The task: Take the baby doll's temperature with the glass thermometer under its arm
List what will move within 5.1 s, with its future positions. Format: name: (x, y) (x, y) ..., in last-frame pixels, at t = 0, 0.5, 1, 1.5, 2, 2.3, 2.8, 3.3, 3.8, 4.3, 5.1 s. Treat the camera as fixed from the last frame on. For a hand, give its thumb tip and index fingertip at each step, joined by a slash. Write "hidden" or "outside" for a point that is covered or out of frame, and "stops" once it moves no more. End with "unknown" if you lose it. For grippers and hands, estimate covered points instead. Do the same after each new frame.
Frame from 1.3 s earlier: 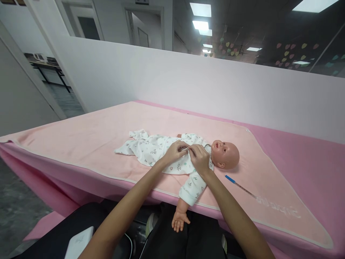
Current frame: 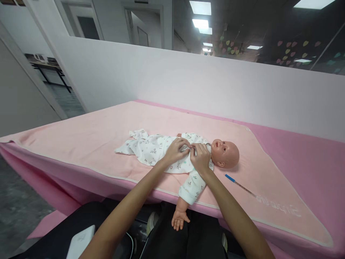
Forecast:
left hand: (190, 149)/(190, 149) (175, 154)/(181, 149) (170, 148)/(176, 145) (175, 151)/(179, 148) (176, 153)/(178, 150) (176, 153)/(178, 150) (176, 151)/(178, 151) (175, 152)/(178, 151) (175, 154)/(175, 155) (166, 144)/(163, 150) (172, 150)/(172, 150)
right hand: (194, 148)/(190, 148) (194, 148)/(190, 148) (178, 152)/(179, 150) (180, 151)/(178, 152) (182, 150)/(178, 151) (182, 150)/(178, 151) (181, 150)/(178, 151) (182, 150)/(178, 150) (183, 150)/(179, 150) (185, 149)/(182, 150) (188, 155)/(185, 148)

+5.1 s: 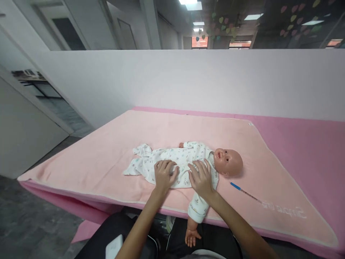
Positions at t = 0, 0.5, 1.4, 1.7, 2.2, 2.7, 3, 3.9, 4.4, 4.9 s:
glass thermometer with blue tip: (246, 193) (245, 193) (248, 188) (273, 180) (223, 167) (243, 197) (239, 189) (241, 194) stops
left hand: (177, 167)/(177, 167) (170, 162)/(170, 163) (169, 164)/(171, 164) (169, 164)/(172, 164) (169, 164)/(172, 164) (171, 161)/(174, 160) (208, 160)/(209, 158) (204, 161)/(207, 160) (202, 160)/(205, 160) (196, 162)/(200, 157)
right hand: (193, 173)/(189, 166) (253, 197)/(254, 193) (241, 185)/(241, 188) (255, 174)/(234, 177) (232, 166)/(223, 169) (241, 201)/(234, 201) (237, 191)/(233, 188) (212, 174)/(207, 161) (205, 164)/(204, 154) (209, 162)/(207, 154)

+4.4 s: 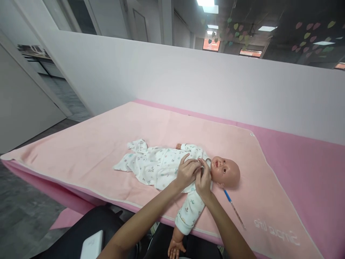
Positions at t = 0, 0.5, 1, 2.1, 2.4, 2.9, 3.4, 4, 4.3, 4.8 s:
left hand: (198, 166)/(201, 167) (192, 168)/(196, 163) (187, 169)/(189, 167) (188, 168)/(187, 168) (189, 167)/(189, 165) (189, 168)/(189, 162) (174, 171)/(176, 171) (172, 171)/(175, 171) (174, 174)/(176, 171) (173, 172)/(174, 174)
right hand: (201, 171)/(201, 160) (205, 169)/(205, 161) (197, 171)/(193, 168) stops

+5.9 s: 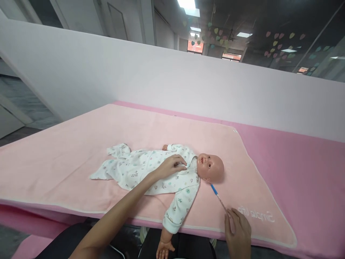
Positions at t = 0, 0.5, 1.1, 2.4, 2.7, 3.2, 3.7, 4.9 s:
glass thermometer with blue tip: (221, 201) (215, 193) (187, 154) hidden hidden hidden hidden hidden
left hand: (186, 167)/(187, 167) (175, 147)/(175, 150) (182, 143)/(184, 144) (146, 164)/(154, 168) (156, 171)/(161, 166) (181, 145)/(177, 150) stops
right hand: (227, 217)/(228, 211) (229, 204)/(225, 201) (197, 154)/(194, 158) (197, 166)/(193, 169) (198, 164)/(194, 162) (211, 155)/(208, 155) (217, 155)/(210, 158) (224, 157)/(221, 155)

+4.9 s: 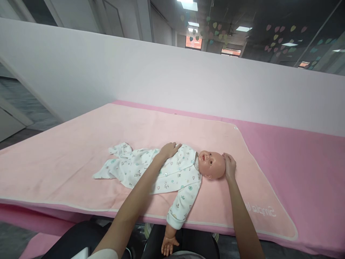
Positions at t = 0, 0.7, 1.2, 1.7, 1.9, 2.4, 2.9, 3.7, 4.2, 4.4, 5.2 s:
left hand: (181, 144)/(176, 150) (182, 144)/(177, 149) (181, 144)/(177, 149) (181, 144)/(177, 149) (181, 144)/(177, 149) (181, 144)/(177, 149) (194, 159)/(193, 156) (185, 147)/(182, 155) (184, 148)/(179, 154) (184, 148)/(180, 154) (190, 154)/(188, 160)
right hand: (225, 154)/(222, 152) (222, 154)/(217, 150) (220, 154)/(215, 155) (222, 154)/(221, 148) (222, 154)/(223, 146) (222, 153)/(217, 151) (220, 149)/(215, 150) (194, 152)/(190, 155) (194, 152)/(190, 155) (194, 153)/(190, 155) (210, 140)/(205, 141)

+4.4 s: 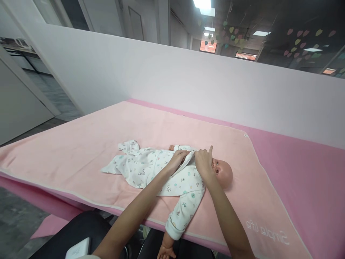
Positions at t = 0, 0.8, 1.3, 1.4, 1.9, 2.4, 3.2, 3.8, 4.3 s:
glass thermometer with blue tip: hidden (206, 149) (204, 140) (203, 139) (204, 139) (204, 138) (202, 140) (203, 140) (205, 139)
left hand: (190, 152)/(186, 158) (196, 159)/(193, 165) (198, 164)/(191, 165) (198, 164)/(191, 165) (198, 164)/(191, 165) (198, 165)/(191, 166) (198, 164)/(191, 165) (198, 164)/(191, 166) (199, 165)/(196, 163)
right hand: (200, 158)/(196, 159) (219, 147)/(213, 147) (224, 141)/(222, 139) (225, 141)/(223, 139) (225, 141)/(224, 137) (225, 142)/(224, 137) (225, 140)/(224, 139) (225, 139)/(223, 138) (228, 142)/(227, 138)

